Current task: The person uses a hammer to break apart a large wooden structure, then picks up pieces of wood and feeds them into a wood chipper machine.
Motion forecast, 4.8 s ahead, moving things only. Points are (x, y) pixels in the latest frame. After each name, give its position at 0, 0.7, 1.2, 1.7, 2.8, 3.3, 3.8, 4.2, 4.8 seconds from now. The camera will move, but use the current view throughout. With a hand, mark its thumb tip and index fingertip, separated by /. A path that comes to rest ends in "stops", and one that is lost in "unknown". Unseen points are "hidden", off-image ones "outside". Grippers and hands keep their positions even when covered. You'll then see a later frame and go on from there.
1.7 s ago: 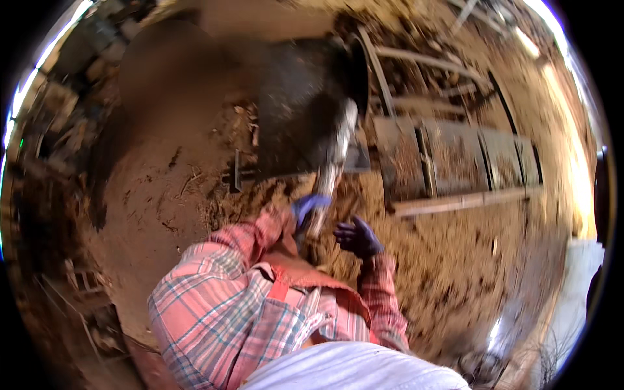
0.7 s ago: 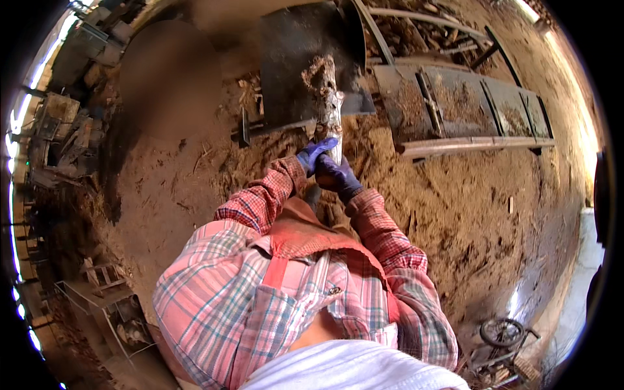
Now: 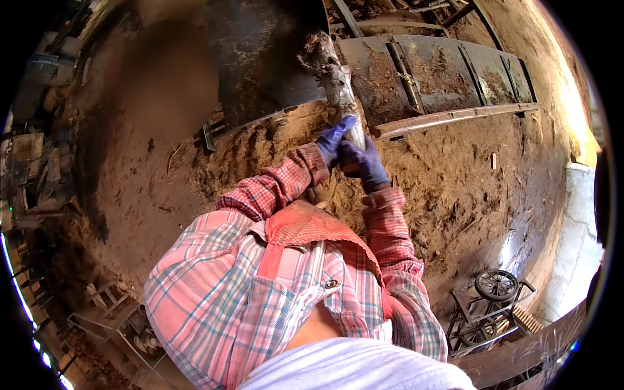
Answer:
pale gray-barked log: (339, 96) (331, 63) (329, 62) (304, 52) (330, 71) (330, 53) (328, 59) (336, 61) (275, 165)
left hand: (350, 119)/(357, 123) (347, 90)/(340, 96) (347, 82)/(331, 87) (308, 76)/(314, 79) (341, 90)/(345, 95) (347, 66)/(345, 74) (351, 84)/(350, 93) (356, 76)/(353, 82) (254, 215)/(260, 209)
right hand: (346, 146)/(349, 137) (356, 101)/(335, 91) (349, 95)/(335, 89) (329, 91)/(309, 86) (350, 106)/(334, 103) (352, 81)/(341, 79) (361, 102)/(346, 92) (362, 95)/(348, 86) (281, 142)/(270, 148)

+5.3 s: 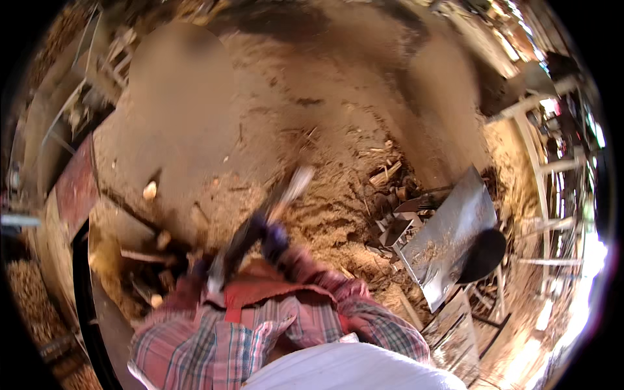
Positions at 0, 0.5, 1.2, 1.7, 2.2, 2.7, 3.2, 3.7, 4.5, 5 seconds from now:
knobby brown log: hidden hidden (195, 295) (195, 295) (184, 305) (191, 317) (267, 341) (405, 315) (432, 313) (433, 311)
left hand: (239, 244)/(242, 242) (276, 130)/(278, 138) (295, 246)/(297, 252) (266, 263)/(263, 260) (311, 212)/(308, 208) (289, 235)/(289, 232) (264, 336)/(251, 334) (407, 315)/(396, 320) (423, 328)/(420, 325) (427, 335)/(416, 328)
right hand: (274, 207)/(267, 204) (323, 119)/(317, 124) (232, 131)/(241, 135) (195, 202)/(198, 199) (186, 264)/(167, 268) (185, 290)/(188, 284) (224, 299)/(217, 306) (368, 330)/(367, 331) (410, 341)/(408, 330) (400, 343)/(408, 334)

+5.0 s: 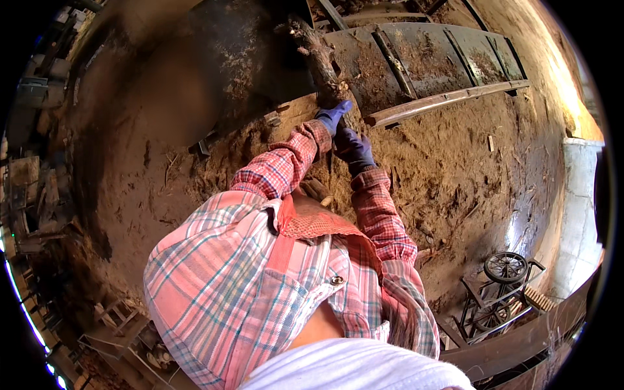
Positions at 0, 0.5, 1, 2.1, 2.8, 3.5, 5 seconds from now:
knobby brown log: (327, 76) (317, 66) (325, 74) (334, 87) (320, 56) (305, 110) (315, 76)
left hand: (347, 101)/(340, 107) (337, 83)/(333, 95) (343, 106)/(345, 114) (364, 124)/(362, 125) (353, 82)/(345, 85) (309, 170)/(312, 158) (315, 77)/(327, 83)
right hand: (356, 131)/(341, 125) (355, 104)/(334, 99) (352, 128)/(346, 128) (373, 141)/(354, 137) (362, 99)/(347, 92) (297, 82)/(290, 84) (337, 106)/(313, 110)

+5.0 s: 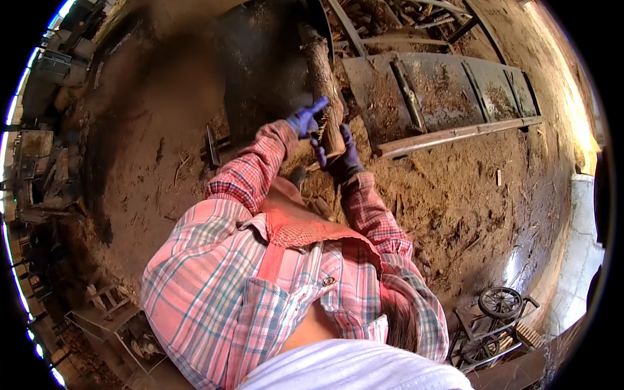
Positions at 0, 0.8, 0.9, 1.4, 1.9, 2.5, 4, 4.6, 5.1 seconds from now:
knobby brown log: (325, 96) (333, 97) (338, 103) (331, 76) (290, 179) (224, 173) hidden hidden hidden
left hand: (324, 95)/(335, 102) (348, 122)/(347, 119) (354, 127)/(348, 124) (341, 87)/(340, 90) (287, 227)/(282, 208) (228, 252)/(234, 245) (341, 228)/(342, 225) (300, 272)/(300, 269) (303, 278)/(314, 267)
right hand: (342, 124)/(320, 127) (355, 143)/(342, 140) (365, 150)/(347, 145) (356, 116)/(335, 117) (320, 160)/(309, 165) (225, 164)/(215, 169) (212, 267)/(211, 254) (258, 322)/(261, 331) (258, 324)/(263, 325)

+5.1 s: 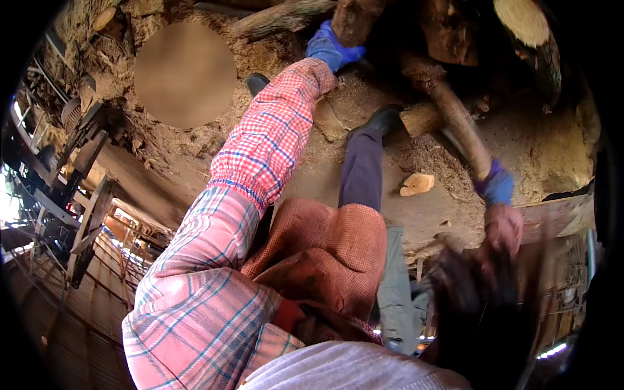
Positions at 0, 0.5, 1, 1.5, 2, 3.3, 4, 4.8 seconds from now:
thick reddish-brown log: (356, 18) (100, 234) (45, 257) (31, 246) (19, 235) (22, 243) (24, 252) hidden
slender crooked brown log: (454, 117) (335, 278) hidden hidden hidden hidden hidden hidden
left hand: (360, 54)/(324, 26) (137, 225)/(160, 222) (58, 254)/(57, 238) (39, 241)/(36, 224) (16, 224)/(17, 213) (19, 232)/(23, 223) (23, 241)/(25, 232) unknown
right hand: (478, 182)/(489, 162) (349, 319)/(361, 302) unknown

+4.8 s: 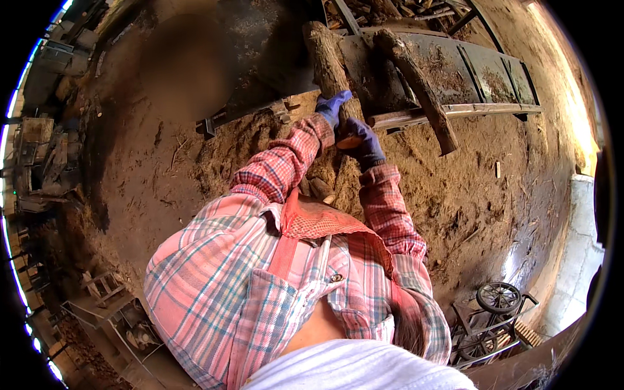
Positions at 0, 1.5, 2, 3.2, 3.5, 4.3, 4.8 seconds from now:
thick reddish-brown log: (333, 83) (333, 72) (320, 51) (310, 51) (315, 48) (311, 34) (319, 51)
left hand: (347, 93)/(340, 89) (356, 92)/(328, 91) (332, 59)/(325, 66) (323, 76)/(317, 85) (336, 74)/(331, 85) (320, 44)/(317, 54) (336, 76)/(324, 86)
right hand: (342, 134)/(343, 130) (361, 116)/(353, 115) (336, 80)/(330, 79) (323, 95)/(329, 90) (330, 104)/(332, 88) (312, 71)/(330, 62) (326, 107)/(336, 87)

